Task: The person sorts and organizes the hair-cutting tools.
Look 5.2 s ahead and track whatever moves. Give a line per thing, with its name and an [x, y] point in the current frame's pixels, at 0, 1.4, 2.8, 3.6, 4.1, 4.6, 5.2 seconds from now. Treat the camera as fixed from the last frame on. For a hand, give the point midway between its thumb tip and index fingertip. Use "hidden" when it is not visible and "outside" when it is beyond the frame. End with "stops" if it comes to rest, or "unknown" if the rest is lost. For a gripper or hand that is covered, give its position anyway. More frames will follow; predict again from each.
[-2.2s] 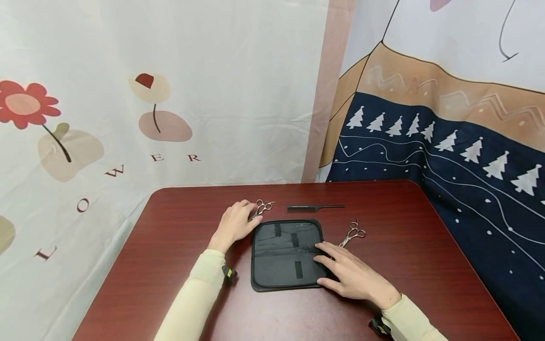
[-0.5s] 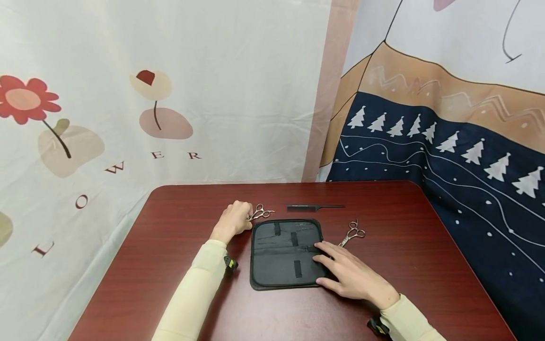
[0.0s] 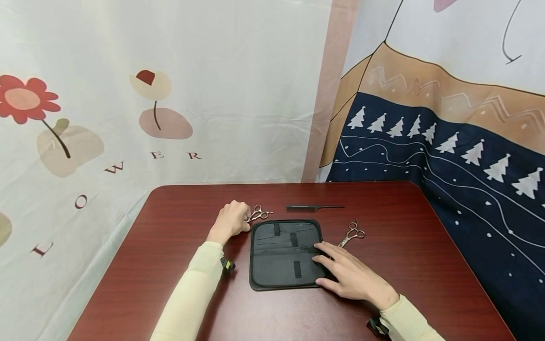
silver thinning scissors: [250, 217] [259, 211] [286, 216] [279, 206] [272, 209] [266, 208] [265, 210]
left hand: [239, 223] [244, 216] [277, 223] [273, 214] [268, 212] [264, 211] [261, 212]

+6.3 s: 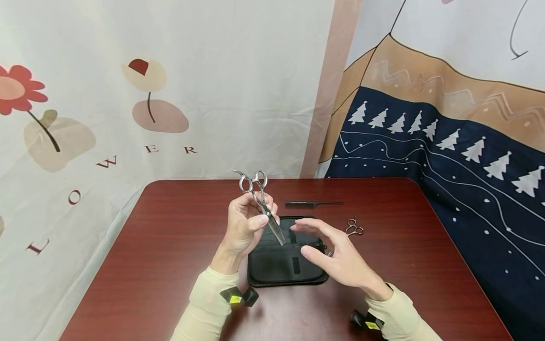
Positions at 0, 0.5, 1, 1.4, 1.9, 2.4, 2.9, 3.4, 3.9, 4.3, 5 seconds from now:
silver thinning scissors: [267, 209] [267, 210] [275, 213] [279, 214] [279, 215] [279, 215] [280, 214] [280, 213] [287, 209] [292, 207] [293, 209]
left hand: [261, 211] [263, 212] [270, 214] [275, 216] [276, 218] [277, 218] [275, 214] [271, 202] [257, 192] [256, 195] [268, 206]
right hand: [293, 236] [285, 238] [281, 242] [282, 244] [283, 245] [284, 245] [287, 244] [288, 243] [299, 236] [308, 231] [312, 229]

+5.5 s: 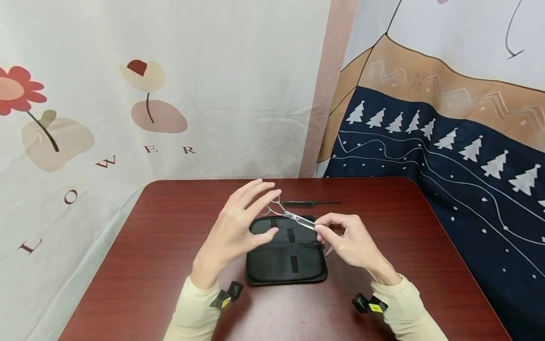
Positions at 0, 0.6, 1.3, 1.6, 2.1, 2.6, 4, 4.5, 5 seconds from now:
silver thinning scissors: [290, 215] [289, 222] [287, 225] [286, 225] [286, 225] [285, 225] [264, 225] [258, 228] [252, 230]
left hand: [270, 211] [272, 219] [268, 223] [268, 223] [268, 223] [267, 225] [243, 227] [238, 231] [236, 234]
right hand: [307, 232] [306, 235] [306, 238] [305, 238] [305, 238] [303, 232] [304, 237] [307, 248] [309, 259]

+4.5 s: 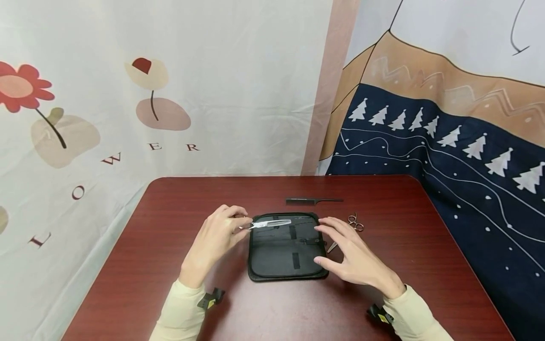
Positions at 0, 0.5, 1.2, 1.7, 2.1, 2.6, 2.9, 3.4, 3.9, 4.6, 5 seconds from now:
silver thinning scissors: [260, 224] [255, 226] [250, 228] [247, 225] [247, 224] [248, 225] [251, 224] [257, 223] [264, 222] [271, 222] [278, 222]
left hand: [241, 228] [238, 231] [233, 232] [231, 230] [229, 228] [231, 228] [235, 228] [241, 225] [249, 225] [257, 225] [264, 224]
right hand: [308, 245] [310, 256] [311, 263] stops

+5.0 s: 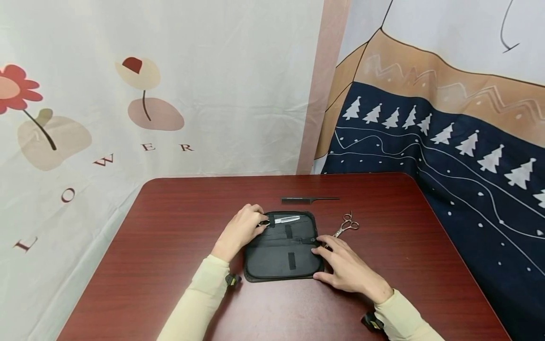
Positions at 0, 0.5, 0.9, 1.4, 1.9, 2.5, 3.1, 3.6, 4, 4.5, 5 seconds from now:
left hand: [260, 224] [262, 224] [262, 223] [264, 222] [263, 222] [261, 223] [254, 243] [245, 259] stops

